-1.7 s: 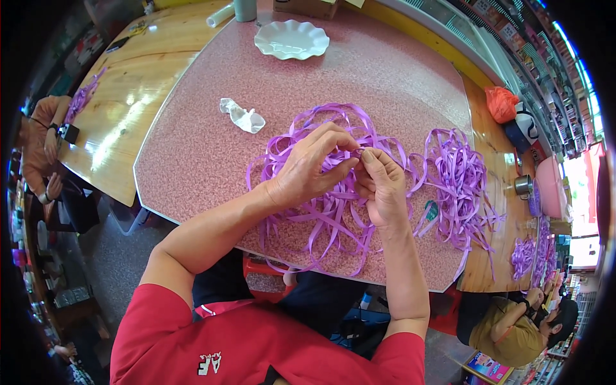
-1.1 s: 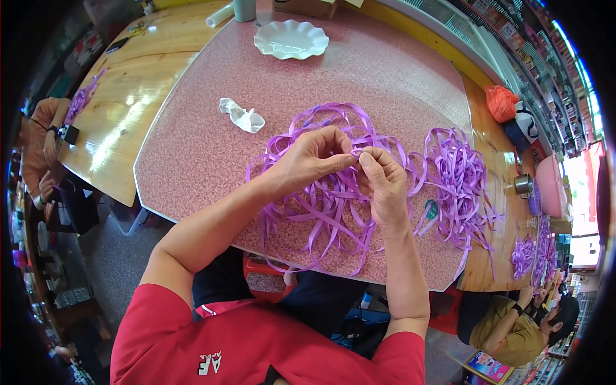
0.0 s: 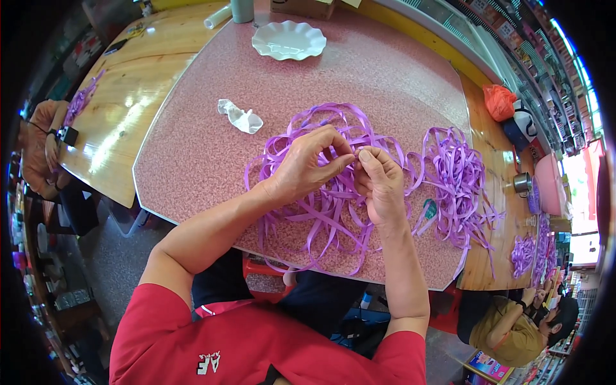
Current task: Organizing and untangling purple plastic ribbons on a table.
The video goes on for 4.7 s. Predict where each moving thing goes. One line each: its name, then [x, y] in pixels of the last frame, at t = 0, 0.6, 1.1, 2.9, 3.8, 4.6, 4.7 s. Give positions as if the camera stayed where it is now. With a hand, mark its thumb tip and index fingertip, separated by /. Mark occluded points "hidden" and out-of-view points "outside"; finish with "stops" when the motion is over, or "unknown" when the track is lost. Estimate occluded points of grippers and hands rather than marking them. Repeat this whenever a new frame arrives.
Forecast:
purple ribbon: [355, 153] [351, 157] [353, 160] [370, 191] [431, 223] hidden hidden
left hand: [350, 160]/[348, 150] [346, 161]/[342, 158] [345, 165]/[345, 160] [360, 191]/[352, 188] [301, 186]/[302, 184] [307, 224]/[306, 223] [305, 227]/[306, 225]
right hand: [366, 153]/[361, 154] [356, 162]/[356, 157] [358, 163]/[356, 157] [381, 194]/[388, 197] [535, 231]/[526, 226] [327, 234]/[328, 221] [321, 236]/[323, 222]

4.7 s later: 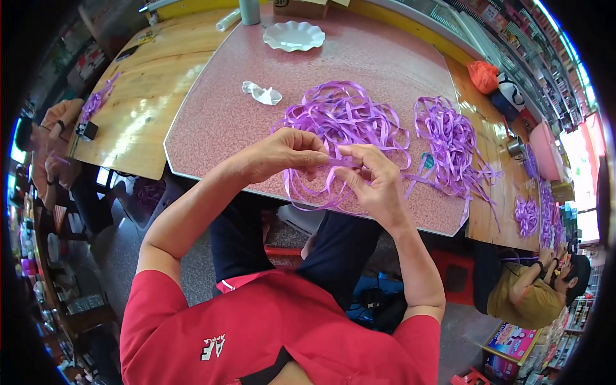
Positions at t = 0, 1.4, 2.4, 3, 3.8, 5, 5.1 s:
purple ribbon: [335, 162] [346, 160] [344, 165] stops
left hand: [327, 158]/[326, 162] [320, 144]/[329, 151] [331, 179]/[334, 172] [340, 163]/[339, 161] [340, 167]/[337, 162] stops
right hand: [340, 166]/[340, 154] [358, 166]/[359, 161] [350, 160]/[345, 170] [352, 166]/[351, 165] [351, 168]/[353, 163] [354, 173]/[352, 169] [353, 173]/[352, 171]

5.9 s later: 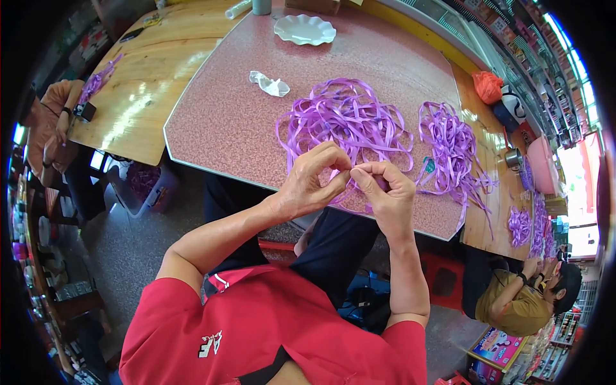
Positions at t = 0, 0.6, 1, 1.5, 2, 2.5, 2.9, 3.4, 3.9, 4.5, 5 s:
purple ribbon: [350, 172] [353, 173] [359, 179] [357, 182] [355, 184] [358, 187] [355, 184] [328, 193] [341, 194] [354, 189] [406, 195]
left hand: [345, 174]/[346, 167] [349, 178]/[348, 174] [352, 181]/[351, 178] [352, 185]/[351, 183] [351, 189]/[349, 186] [352, 191]/[352, 187] [347, 189]/[348, 182] [317, 195]/[320, 189] [284, 163]/[288, 161] [350, 185]/[350, 185] [309, 124]/[302, 102]
right hand: [358, 175]/[358, 169] [361, 180]/[361, 168] [367, 186]/[369, 174] [367, 186]/[366, 179] [363, 190]/[362, 180] [365, 190]/[365, 181] [365, 187]/[364, 180] [340, 196]/[340, 193] [359, 189]/[357, 189] [360, 191]/[354, 190] [431, 198]/[433, 191]

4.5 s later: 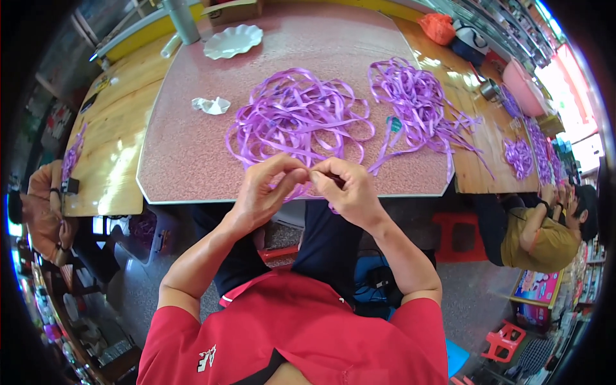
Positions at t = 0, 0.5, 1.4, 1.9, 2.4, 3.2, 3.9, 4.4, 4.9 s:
purple ribbon: [309, 175] [380, 162] [341, 184] [343, 170] [334, 178] [283, 148] [301, 157] [338, 165] [359, 138]
left hand: [302, 173]/[304, 172] [240, 130]/[232, 112] [336, 182]/[333, 194] [263, 164]/[263, 132] [308, 178]/[301, 191] [154, 130]/[155, 144] [306, 193]/[317, 188] [372, 163]/[400, 168] [287, 111]/[315, 101]
right hand: [316, 175]/[311, 176] [408, 157]/[407, 149] [350, 193]/[349, 182] [375, 175]/[374, 166] [364, 181]/[361, 176] [404, 171]/[403, 171] [413, 176]/[411, 172] [383, 191]/[386, 177] [472, 194]/[471, 178]

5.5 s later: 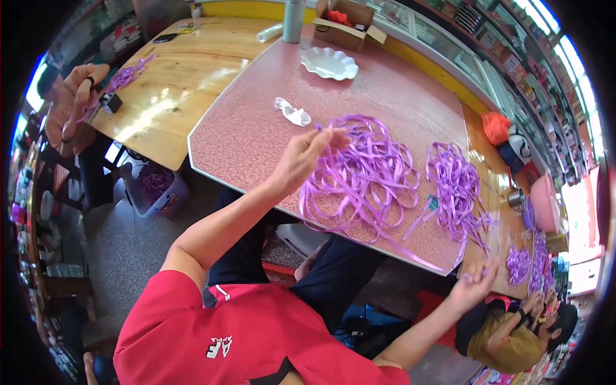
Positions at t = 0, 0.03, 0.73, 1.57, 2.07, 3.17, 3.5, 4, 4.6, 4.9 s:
purple ribbon: [377, 228] [379, 230] [382, 204] [386, 208] [383, 209] [386, 216] [387, 220] [387, 217] [385, 208] [387, 214]
left hand: [324, 130]/[340, 132] [334, 140]/[349, 141] [377, 217]/[374, 211] [379, 209]/[381, 206] [378, 215]/[378, 213] [379, 220]/[384, 212] [377, 223]/[383, 216] [378, 219]/[382, 213] [379, 214]/[382, 206] [382, 220]/[389, 209]
right hand: [491, 266]/[492, 259] [487, 261]/[489, 253] [382, 209]/[388, 198] [393, 215]/[397, 200] [388, 215]/[390, 201] [387, 223]/[394, 216] [390, 225]/[393, 222] [387, 222]/[393, 217] [388, 214]/[392, 206] [391, 222]/[397, 213]

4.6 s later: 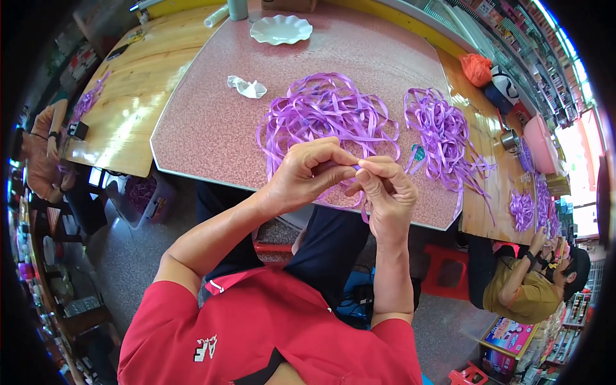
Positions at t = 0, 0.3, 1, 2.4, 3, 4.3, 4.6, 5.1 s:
purple ribbon: [357, 168] [360, 175] [422, 162] hidden hidden hidden hidden hidden
left hand: [352, 177]/[354, 167] [356, 183]/[362, 169] [303, 106]/[303, 89] [346, 165]/[354, 157] [341, 171]/[339, 171] [335, 184]/[345, 179] [347, 176]/[345, 168] [345, 160]/[350, 161]
right hand: [361, 175]/[364, 165] [366, 184]/[372, 172] [435, 160]/[435, 154] [363, 178]/[366, 173] [367, 180]/[369, 173] [358, 168]/[351, 171] [362, 168]/[360, 165] [358, 172]/[360, 166]

